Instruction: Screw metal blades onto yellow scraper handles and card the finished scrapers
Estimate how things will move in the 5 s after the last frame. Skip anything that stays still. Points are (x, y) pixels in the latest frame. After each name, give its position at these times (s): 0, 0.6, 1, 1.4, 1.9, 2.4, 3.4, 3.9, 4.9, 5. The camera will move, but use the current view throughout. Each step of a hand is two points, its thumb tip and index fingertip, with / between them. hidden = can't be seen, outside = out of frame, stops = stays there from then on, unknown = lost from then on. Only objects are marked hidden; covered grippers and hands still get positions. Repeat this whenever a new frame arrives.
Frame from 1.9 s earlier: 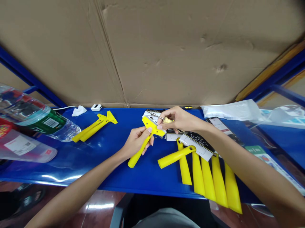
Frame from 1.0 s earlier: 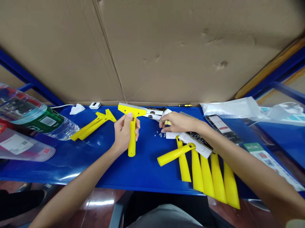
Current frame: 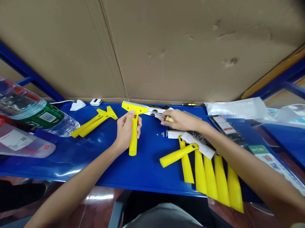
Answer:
yellow scraper with metal blade: (134, 127) (144, 138) (144, 139) (135, 128) (137, 129) (146, 140) (147, 143) (155, 126) (134, 123) (134, 122)
black and cream screwdriver: (169, 119) (166, 118) (167, 116) (165, 125) (163, 129) (169, 112) (166, 120) (170, 112) (175, 121) (177, 120)
left hand: (137, 110)/(138, 121) (151, 121)/(151, 133) (152, 122)/(152, 135) (137, 111)/(139, 123) (138, 113)/(141, 126) (155, 123)/(153, 136) (159, 130)/(155, 143) (155, 131)/(161, 119) (140, 116)/(133, 106) (140, 116)/(134, 106)
right hand: (162, 123)/(163, 124) (157, 122)/(156, 124) (155, 126)/(158, 122) (157, 132)/(157, 130) (157, 133)/(158, 134) (160, 112)/(160, 114) (153, 130)/(160, 127) (158, 120)/(163, 118) (174, 134)/(172, 128) (176, 134)/(174, 129)

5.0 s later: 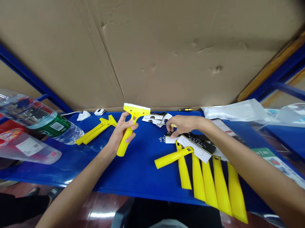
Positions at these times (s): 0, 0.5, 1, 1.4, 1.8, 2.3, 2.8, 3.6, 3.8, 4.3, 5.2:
yellow scraper with metal blade: (129, 128) (129, 129) (132, 129) (132, 130) (133, 129) (140, 137) (140, 137) (134, 131) stops
black and cream screwdriver: (173, 125) (170, 128) (169, 128) (168, 128) (175, 111) (165, 121) (166, 118) (174, 100) (168, 106) (161, 110) (160, 109)
left hand: (134, 122)/(130, 114) (134, 122)/(129, 115) (137, 124)/(134, 118) (135, 124)/(133, 118) (137, 123)/(133, 117) (147, 130)/(144, 124) (148, 131)/(144, 126) (138, 123)/(135, 118) (138, 123)/(135, 118) (139, 123)/(137, 118) (140, 124)/(138, 118)
right hand: (172, 139)/(170, 133) (167, 140)/(165, 133) (166, 137)/(166, 135) (165, 137)/(165, 137) (165, 119)/(166, 119) (158, 126)/(159, 127) (155, 128)/(160, 125) (171, 104)/(165, 98) (168, 108)/(164, 105) (163, 112)/(159, 112) (163, 113)/(154, 101)

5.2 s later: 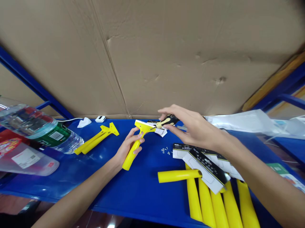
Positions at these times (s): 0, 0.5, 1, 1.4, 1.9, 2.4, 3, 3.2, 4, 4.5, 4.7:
right hand: (168, 126)/(158, 114) (161, 132)/(158, 114) (161, 131)/(156, 113) (162, 130)/(155, 117) (161, 129)/(157, 122) (159, 133)/(156, 117) (162, 131)/(154, 122) (161, 131)/(156, 120) (161, 129)/(156, 117) (161, 129)/(155, 121) (159, 129)/(156, 123)

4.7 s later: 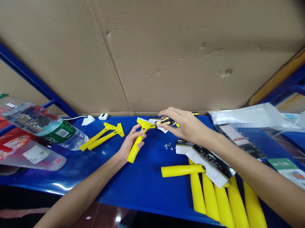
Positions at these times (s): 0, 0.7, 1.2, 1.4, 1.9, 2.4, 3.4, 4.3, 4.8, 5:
yellow scraper with metal blade: (139, 139) (139, 139) (140, 140) (139, 139) (137, 141) (135, 141) (145, 150) (147, 152) (146, 146) (144, 145)
black and cream screwdriver: (163, 122) (164, 122) (169, 117) (180, 109) (177, 140) (173, 139) (163, 128) (166, 128) (173, 117) (184, 107)
left hand: (144, 131)/(142, 123) (144, 131)/(141, 123) (147, 133)/(144, 125) (146, 132)/(142, 125) (142, 135)/(140, 127) (139, 135)/(139, 126) (153, 141)/(153, 132) (157, 145)/(156, 136) (153, 139)/(153, 131) (150, 136)/(150, 128)
right hand: (162, 125)/(159, 118) (162, 125)/(161, 123) (163, 121)/(168, 113) (172, 108)/(173, 99) (176, 149)/(177, 147) (172, 142)/(173, 142) (158, 133)/(156, 134) (157, 134)/(159, 133) (162, 123)/(161, 112) (178, 110)/(173, 88)

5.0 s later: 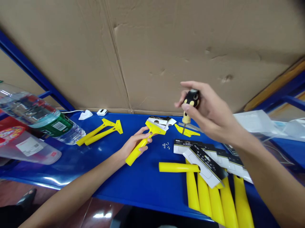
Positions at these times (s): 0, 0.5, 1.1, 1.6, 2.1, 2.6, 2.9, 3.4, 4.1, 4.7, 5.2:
black and cream screwdriver: (189, 108) (181, 109) (171, 115) (171, 115) (169, 122) (169, 120) (168, 121) (167, 122) (167, 121) (166, 123) (173, 121)
right hand: (182, 110)/(179, 88) (179, 114)/(192, 98) (167, 122)/(175, 109) (167, 123)/(175, 109) (164, 127)/(159, 119) (163, 126)/(160, 111) (164, 127)/(158, 114) (164, 129)/(157, 116) (165, 126)/(161, 115) (164, 126)/(162, 122) (168, 127)/(172, 121)

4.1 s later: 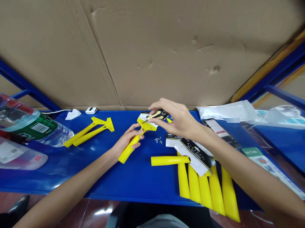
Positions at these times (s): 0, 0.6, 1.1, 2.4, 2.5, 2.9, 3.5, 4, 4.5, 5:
yellow scraper with metal blade: (135, 140) (135, 139) (136, 142) (134, 143) (134, 142) (128, 137) (117, 130) (121, 130) (122, 128) (124, 131)
black and cream screwdriver: (155, 115) (155, 117) (161, 115) (150, 120) (150, 120) (159, 121) (156, 110) (157, 108) (161, 113) (159, 118)
left hand: (144, 131)/(142, 124) (143, 130)/(139, 124) (145, 133)/(141, 126) (142, 134)/(137, 127) (142, 134)/(136, 126) (135, 130)/(127, 117) (119, 124)/(116, 112) (126, 125)/(119, 112) (125, 122)/(112, 100) (130, 123)/(123, 109)
right hand: (153, 120)/(148, 109) (152, 120)/(150, 116) (156, 121)/(160, 115) (144, 125)/(147, 122) (144, 124)/(148, 120) (158, 126)/(161, 124) (154, 121)/(156, 116) (155, 122)/(158, 114) (158, 121)/(156, 113) (155, 128)/(155, 121)

